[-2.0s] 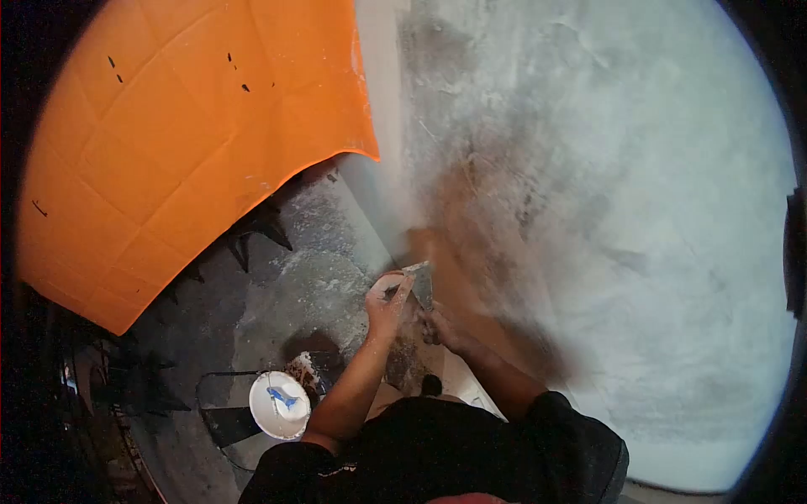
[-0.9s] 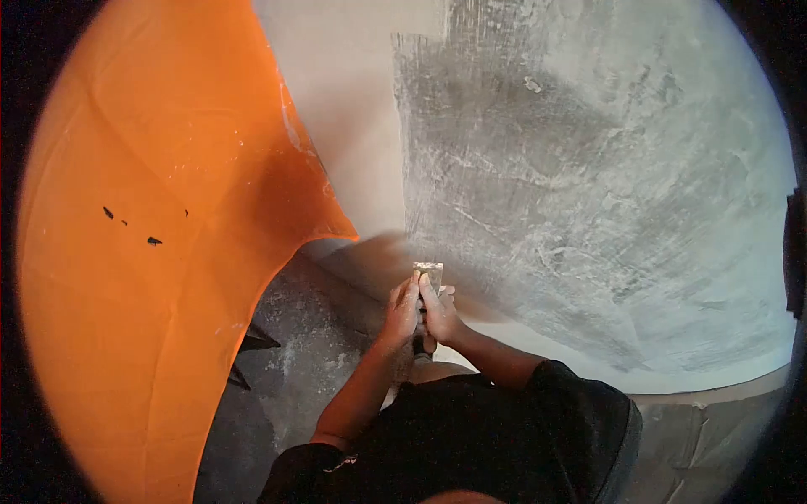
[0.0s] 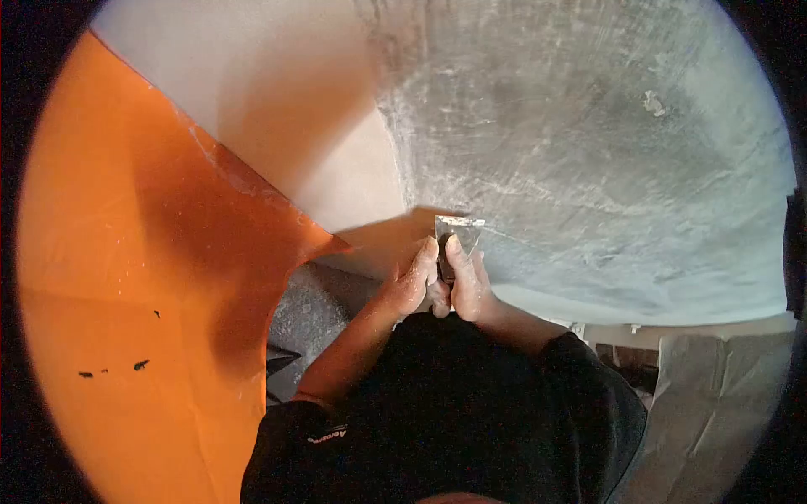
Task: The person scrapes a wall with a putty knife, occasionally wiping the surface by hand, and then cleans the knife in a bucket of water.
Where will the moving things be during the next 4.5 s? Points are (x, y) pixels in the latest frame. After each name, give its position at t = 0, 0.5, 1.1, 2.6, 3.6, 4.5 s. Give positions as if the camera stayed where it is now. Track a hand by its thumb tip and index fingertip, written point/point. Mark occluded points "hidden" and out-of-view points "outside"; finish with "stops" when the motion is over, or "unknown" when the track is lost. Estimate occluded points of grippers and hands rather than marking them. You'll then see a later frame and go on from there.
putty knife with wooden handle: (450, 261) (405, 276) (421, 253) (407, 204) (378, 185) (406, 230)
left hand: (424, 239)/(447, 252) (394, 254)/(393, 240) (410, 223)/(413, 225) (396, 162)/(397, 189) (367, 102)/(370, 162) (396, 180)/(396, 208)
right hand: (450, 234)/(434, 270) (409, 260)/(386, 272) (418, 242)/(464, 200) (406, 187)/(413, 151) (373, 138)/(382, 89) (403, 203)/(407, 167)

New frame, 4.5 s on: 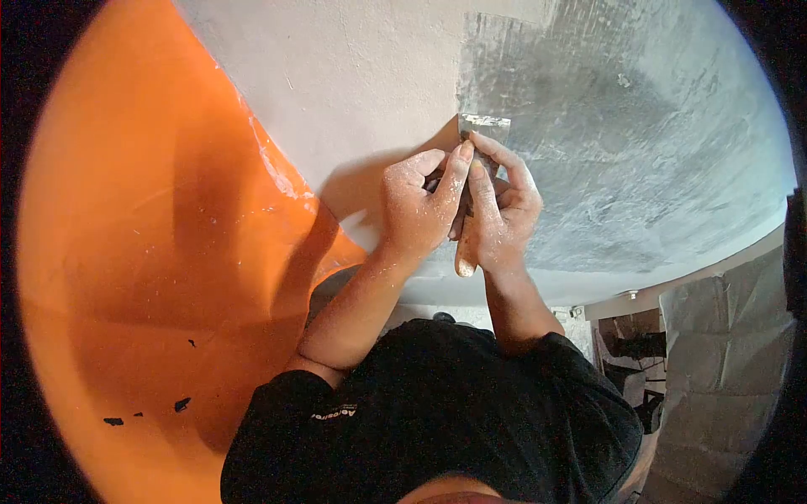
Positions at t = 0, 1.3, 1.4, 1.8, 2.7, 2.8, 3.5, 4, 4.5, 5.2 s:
putty knife with wooden handle: (477, 189) (474, 164) (474, 162) (475, 153) (485, 170) (489, 204) (576, 243) (569, 252) (496, 203) (473, 186)
left hand: (468, 150)/(462, 177) (460, 111)/(460, 148) (465, 109)/(462, 142) (465, 88)/(466, 119) (467, 112)/(453, 147) (469, 150)/(461, 169) (569, 146)/(505, 38) (454, 124)/(365, 53) (445, 186)/(444, 178) (455, 145)/(454, 146)
right hand: (474, 167)/(472, 142) (472, 130)/(469, 105) (471, 128)/(467, 102) (474, 110)/(469, 84) (486, 140)/(498, 86) (492, 188)/(528, 120) (576, 239)/(558, 231) (572, 250)/(555, 241) (491, 166)/(471, 181) (468, 147)/(458, 177)

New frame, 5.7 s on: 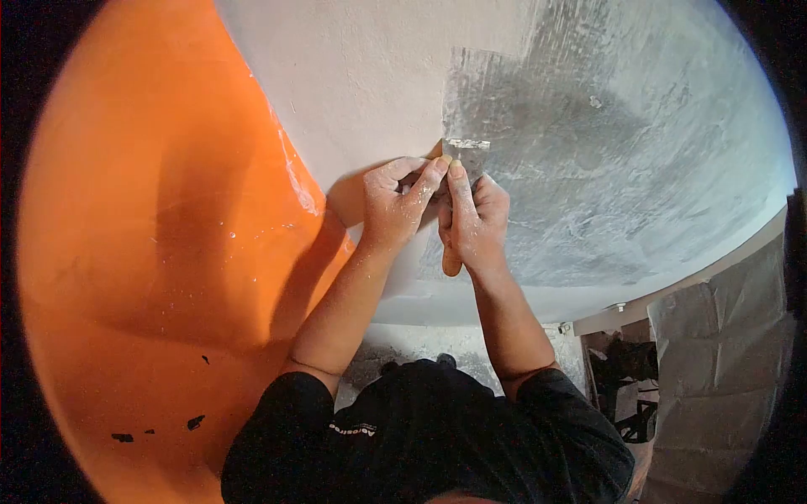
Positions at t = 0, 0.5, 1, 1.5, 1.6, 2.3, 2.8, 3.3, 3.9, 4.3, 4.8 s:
putty knife with wooden handle: (459, 203) (457, 200) (457, 199) (456, 201) (456, 202) (450, 206) (452, 203) (454, 202) (459, 182) (462, 174) (463, 165)
left hand: (443, 162)/(438, 168) (443, 161)/(433, 164) (442, 157)/(438, 168) (443, 158)/(438, 168) (442, 160)/(435, 169) (433, 167)/(430, 173) (438, 164)/(432, 169) (439, 160)/(434, 167) (442, 135)/(436, 146) (447, 114)/(439, 131) (446, 101)/(436, 118)
right hand: (454, 168)/(445, 198) (452, 167)/(442, 196) (451, 163)/(441, 192) (453, 162)/(444, 195) (453, 164)/(444, 196) (445, 172)/(435, 201) (449, 166)/(439, 200) (451, 164)/(441, 198) (459, 137)/(444, 172) (461, 121)/(447, 161) (462, 106)/(451, 152)

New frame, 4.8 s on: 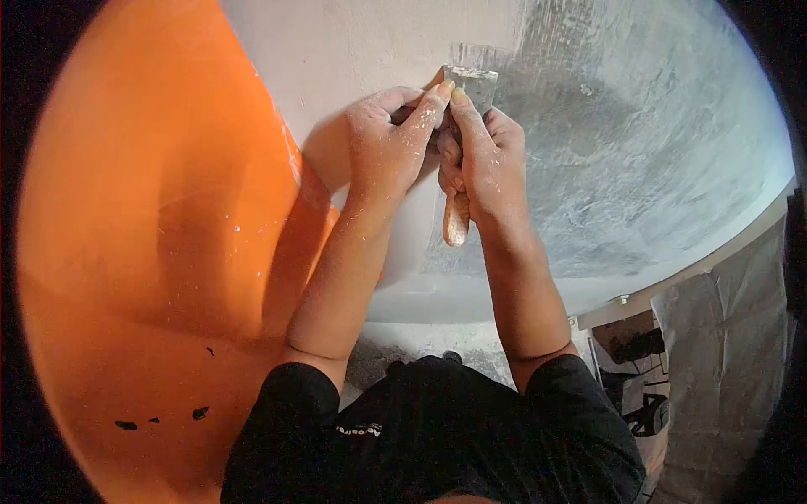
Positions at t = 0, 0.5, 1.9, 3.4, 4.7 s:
putty knife with wooden handle: (463, 151) (497, 219) (467, 178) (458, 236) (457, 194)
left hand: (445, 91)/(436, 109) (428, 160)/(408, 154) (405, 110)/(345, 64) (442, 123)/(346, 68) (445, 149)/(433, 151)
right hand: (460, 95)/(451, 138) (498, 184)/(480, 208) (457, 145)/(449, 164) (461, 201)/(454, 207) (454, 149)/(448, 176)

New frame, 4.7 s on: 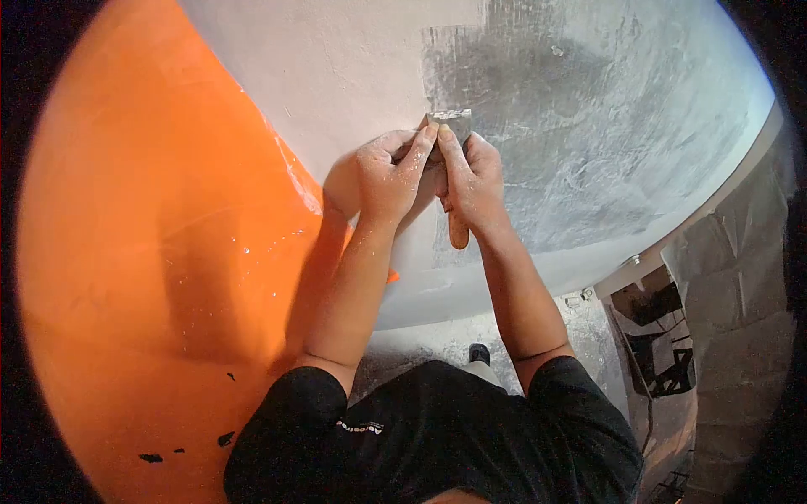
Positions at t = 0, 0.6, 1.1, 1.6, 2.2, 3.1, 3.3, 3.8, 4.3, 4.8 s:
putty knife with wooden handle: (454, 174) (454, 174) (449, 171) (450, 169) (451, 157) (450, 164) (449, 169) (450, 162) (452, 164) (452, 142)
left hand: (434, 131)/(423, 136) (431, 130)/(424, 140) (427, 128)/(418, 136) (431, 118)/(419, 126) (422, 100)/(415, 115) (426, 108)/(427, 132) (429, 113)/(430, 136) (432, 110)/(425, 114) (434, 109)/(430, 113) (432, 83)/(424, 86)
right hand: (443, 130)/(441, 158) (440, 130)/(438, 160) (439, 126)/(435, 156) (440, 118)/(435, 150) (438, 99)/(439, 140) (434, 115)/(437, 154) (437, 119)/(438, 155) (440, 111)/(445, 151) (442, 111)/(442, 151) (439, 80)/(443, 124)

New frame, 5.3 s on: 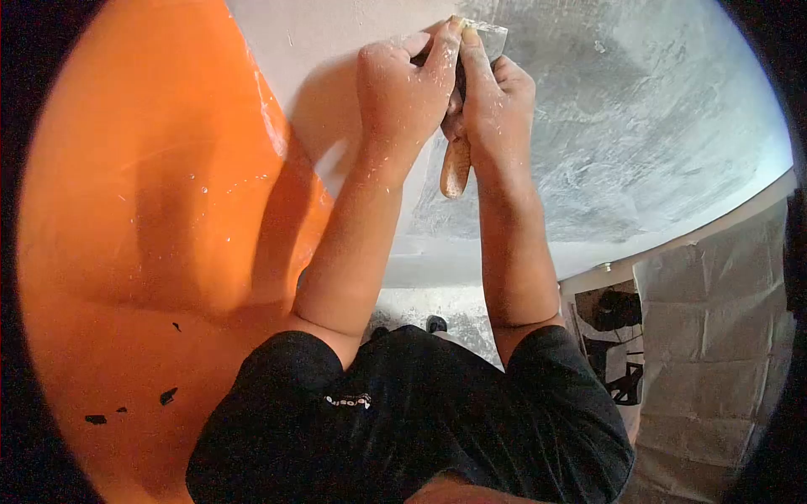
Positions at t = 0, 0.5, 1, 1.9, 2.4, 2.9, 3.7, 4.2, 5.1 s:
putty knife with wooden handle: (467, 107) (471, 89) (475, 81) (473, 99) (556, 177) (551, 155) (484, 75) (540, 148) (583, 202)
left hand: (455, 28)/(447, 49) (458, 0)/(459, 24) outside/(455, 24) (455, 19)/(437, 31) (538, 75)/(518, 1) (471, 47)/outside (469, 7)/(458, 27) (475, 48)/outside (576, 125)/(608, 54)
right hand: (469, 37)/(457, 85) (471, 11)/(458, 52) (470, 3)/(461, 42) (480, 21)/(461, 69) (582, 125)/(549, 147) (565, 105)/(534, 130) outside/(468, 43) (563, 94)/(527, 114) (603, 179)/(565, 184)

